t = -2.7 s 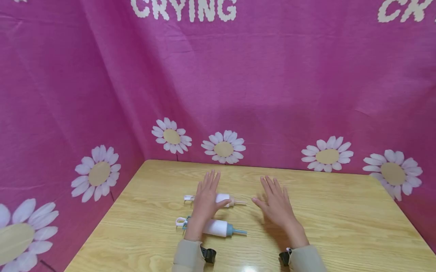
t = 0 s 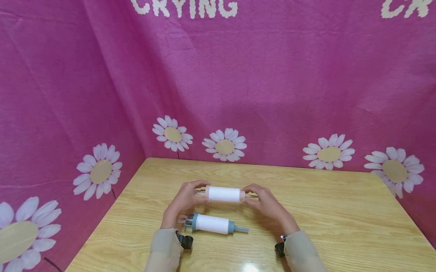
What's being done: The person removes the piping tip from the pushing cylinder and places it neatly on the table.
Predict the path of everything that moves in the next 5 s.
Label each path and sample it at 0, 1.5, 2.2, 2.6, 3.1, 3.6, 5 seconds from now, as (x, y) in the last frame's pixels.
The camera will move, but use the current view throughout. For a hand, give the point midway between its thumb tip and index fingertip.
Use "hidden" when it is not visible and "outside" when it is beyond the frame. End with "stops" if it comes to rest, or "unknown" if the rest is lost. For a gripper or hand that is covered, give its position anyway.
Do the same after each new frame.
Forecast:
white piping cylinder with pink plunger end: (223, 194) (260, 200) (258, 199) (258, 199) (256, 198) (255, 198) (252, 199)
pink screw ring: (243, 196) (282, 203) (280, 202) (280, 203) (278, 201) stops
thin pink piping tip: (251, 196) (292, 204) hidden hidden (287, 202) stops
left hand: (214, 189) (248, 195) (246, 194) (246, 194) (244, 193) stops
right hand: (243, 194) (281, 200) (280, 199) (278, 200) (276, 199) stops

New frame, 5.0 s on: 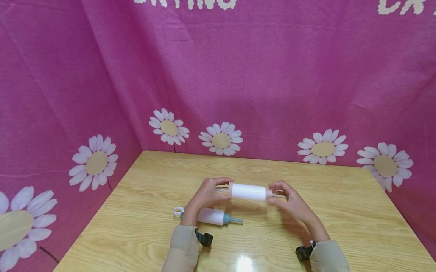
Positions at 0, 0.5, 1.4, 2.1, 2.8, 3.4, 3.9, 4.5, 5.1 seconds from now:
white piping cylinder with pink plunger end: (247, 192) (247, 192) (247, 192) (245, 192) (243, 191) (239, 197) (238, 198) stops
left hand: (236, 187) (236, 188) (236, 187) (234, 187) (232, 187) (230, 190) stops

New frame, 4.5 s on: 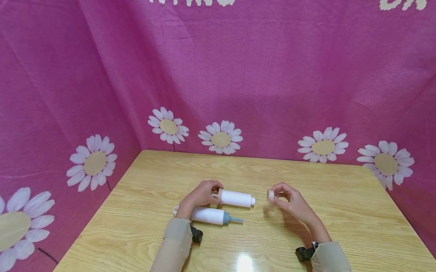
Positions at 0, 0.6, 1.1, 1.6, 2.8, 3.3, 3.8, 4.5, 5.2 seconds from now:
pink screw ring: (270, 195) (271, 195) (270, 194) (258, 198) (254, 200) (254, 203) (257, 199) (277, 198) (305, 202)
thin pink piping tip: (279, 194) (279, 195) (278, 195) (266, 199) (261, 202) (259, 203) (250, 199) (255, 196) (272, 199)
left hand: (227, 193) (227, 190) (237, 187) (254, 195) (254, 197) (253, 199) (253, 195) (256, 194) (272, 196)
right hand: (270, 193) (270, 193) (270, 193) (259, 196) (263, 202) (260, 199) (257, 195) (278, 196) (305, 199)

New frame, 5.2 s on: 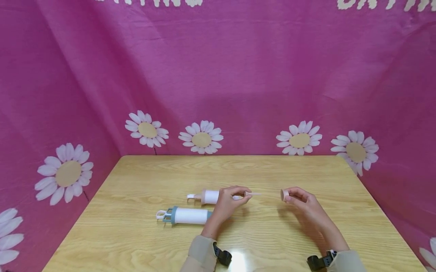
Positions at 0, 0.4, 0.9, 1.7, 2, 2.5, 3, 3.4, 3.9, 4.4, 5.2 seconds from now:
pink screw ring: (284, 195) (290, 196) (286, 200) (288, 203) stops
thin pink piping tip: (252, 194) (256, 194) (257, 194) (262, 200) (265, 203) stops
left hand: (253, 191) (257, 191) (257, 191) (265, 200) (267, 202) (266, 203) (265, 203) (267, 199) (254, 192) (226, 195) (187, 204)
right hand: (284, 192) (288, 192) (285, 198) (286, 202) (286, 202) unknown

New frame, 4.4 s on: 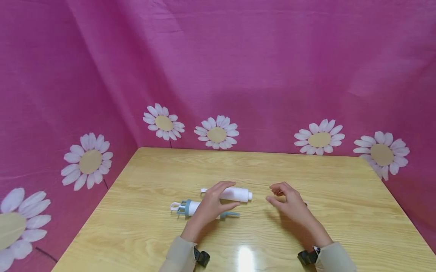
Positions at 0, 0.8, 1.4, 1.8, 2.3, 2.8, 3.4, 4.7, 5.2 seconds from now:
white piping cylinder with blue plunger end: (196, 209) (196, 209) (203, 211) (206, 206) (220, 206) (239, 207) (248, 209) stops
blue piping tip with screw ring: (230, 214) (230, 214) (225, 213) (230, 207) (247, 207) (267, 210) (276, 211) (274, 213) (271, 212)
left hand: (240, 192) (200, 198) (196, 205) (197, 201) (210, 201) (228, 202) (235, 204) stops
right hand: (269, 191) (230, 205) (227, 211) (229, 205) (245, 205) (263, 208) (272, 209) (268, 210) (271, 203)

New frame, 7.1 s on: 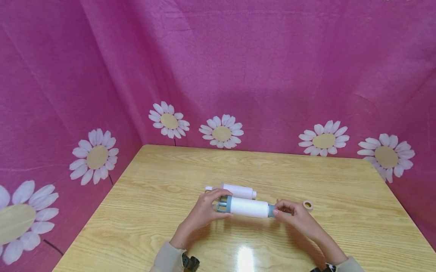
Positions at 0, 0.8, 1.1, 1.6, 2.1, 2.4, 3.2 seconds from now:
white piping cylinder with blue plunger end: (248, 207) (247, 207) (246, 207) (246, 207) (243, 208) (240, 209) (236, 213)
left hand: (235, 202) (234, 202) (234, 202) (233, 202) (231, 203) (229, 204) (225, 207)

